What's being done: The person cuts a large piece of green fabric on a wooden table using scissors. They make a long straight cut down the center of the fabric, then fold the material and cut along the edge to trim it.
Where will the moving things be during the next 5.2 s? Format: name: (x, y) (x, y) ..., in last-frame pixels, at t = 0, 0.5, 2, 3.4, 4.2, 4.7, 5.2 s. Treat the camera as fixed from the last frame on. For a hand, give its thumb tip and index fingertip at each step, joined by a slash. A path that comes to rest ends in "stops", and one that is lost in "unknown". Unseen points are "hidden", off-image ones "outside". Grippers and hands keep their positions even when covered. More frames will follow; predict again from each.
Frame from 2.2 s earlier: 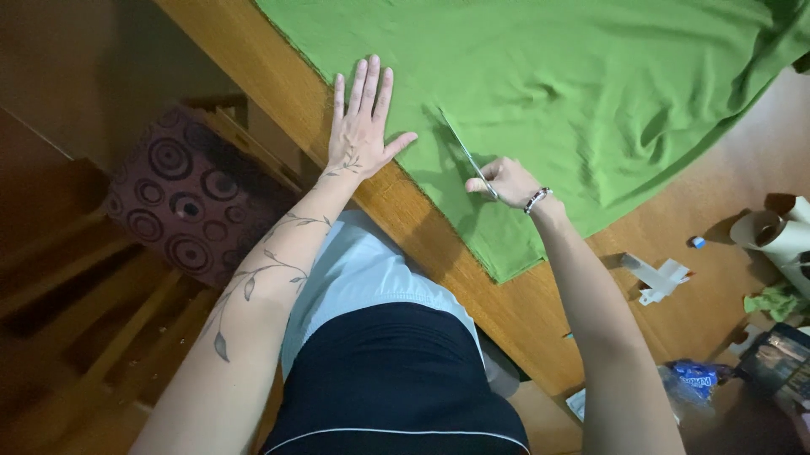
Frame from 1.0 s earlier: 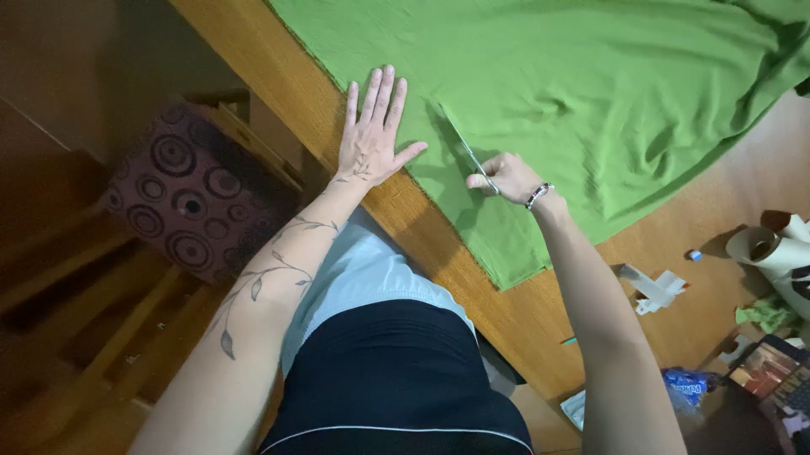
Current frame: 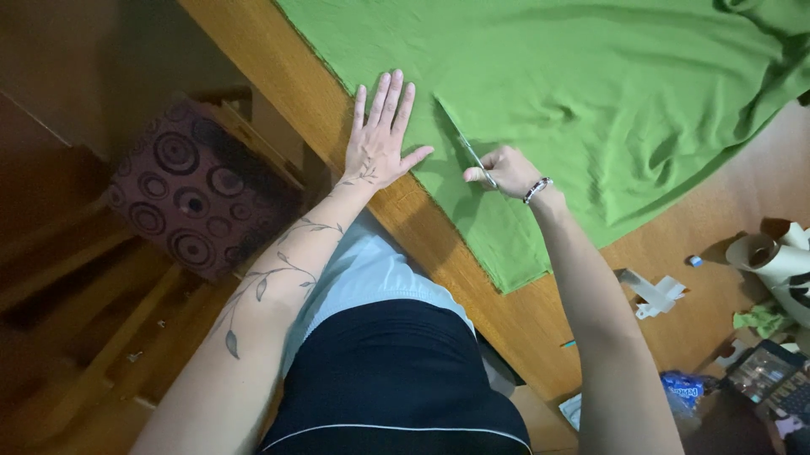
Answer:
metal scissors: (468, 144) (459, 133) (446, 118) (436, 103) (424, 88) stops
left hand: (435, 147)/(411, 84) (435, 148)/(411, 85) (409, 113)/(377, 48) (408, 112)/(376, 47) (406, 112)/(376, 46) (405, 103)/(368, 38) (366, 42)/outside
right hand: (461, 176)/(494, 185) (452, 159)/(483, 171) (438, 147)/(470, 161) (426, 134)/(464, 144) (416, 114)/(452, 130) stops

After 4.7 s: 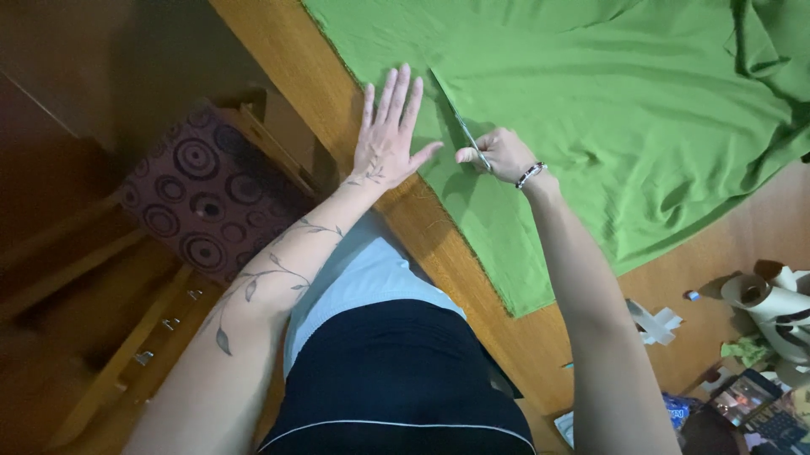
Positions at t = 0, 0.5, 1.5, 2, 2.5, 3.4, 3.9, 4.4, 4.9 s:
metal scissors: (464, 128) (463, 125) (455, 114) (451, 107) (450, 105) (442, 90) (438, 85) (429, 69) (429, 71)
left hand: (447, 143)/(417, 80) (417, 85)/outside (416, 85)/outside (417, 84)/outside (416, 85)/outside (417, 84)/outside (415, 82)/outside (412, 86)/outside (410, 89)/outside
right hand: (454, 156)/(486, 168) (457, 154)/(488, 165) (444, 142)/(479, 157) (443, 130)/(472, 149) (439, 131)/(473, 148) (430, 109)/(460, 133) (428, 116)/(464, 129) (421, 96)/(454, 116) (418, 101)/(446, 124)

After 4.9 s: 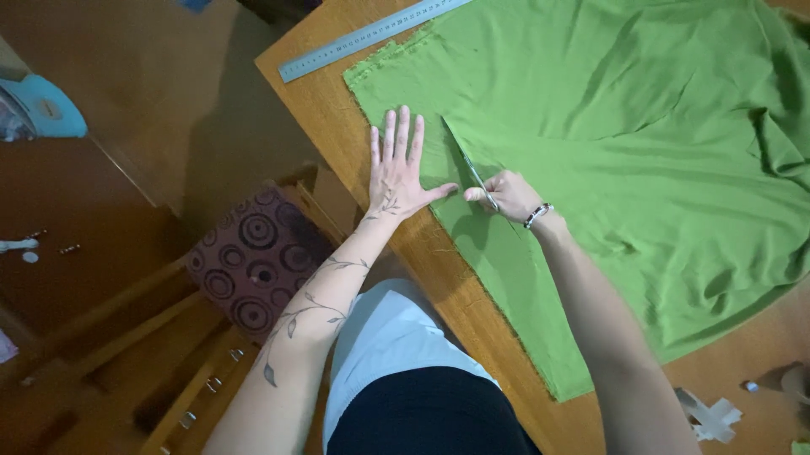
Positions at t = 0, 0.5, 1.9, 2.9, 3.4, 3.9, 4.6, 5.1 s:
metal scissors: (472, 169) (471, 169) (457, 146) (450, 136) (441, 123) (441, 126) (432, 111) (429, 107)
left hand: (457, 188)/(421, 118) (456, 180)/(415, 110) (442, 157)/(404, 88) (441, 156)/(404, 89) (443, 155)/(402, 89) (434, 134)/(398, 76) (423, 117)/(394, 66) (424, 120)/(393, 66)
right hand: (462, 194)/(486, 212) (461, 193)/(486, 212) (446, 169)/(481, 184) (439, 160)/(471, 179) (430, 148)/(463, 168) (431, 150)/(464, 170) (419, 135)/(450, 155) (418, 127)/(449, 150)

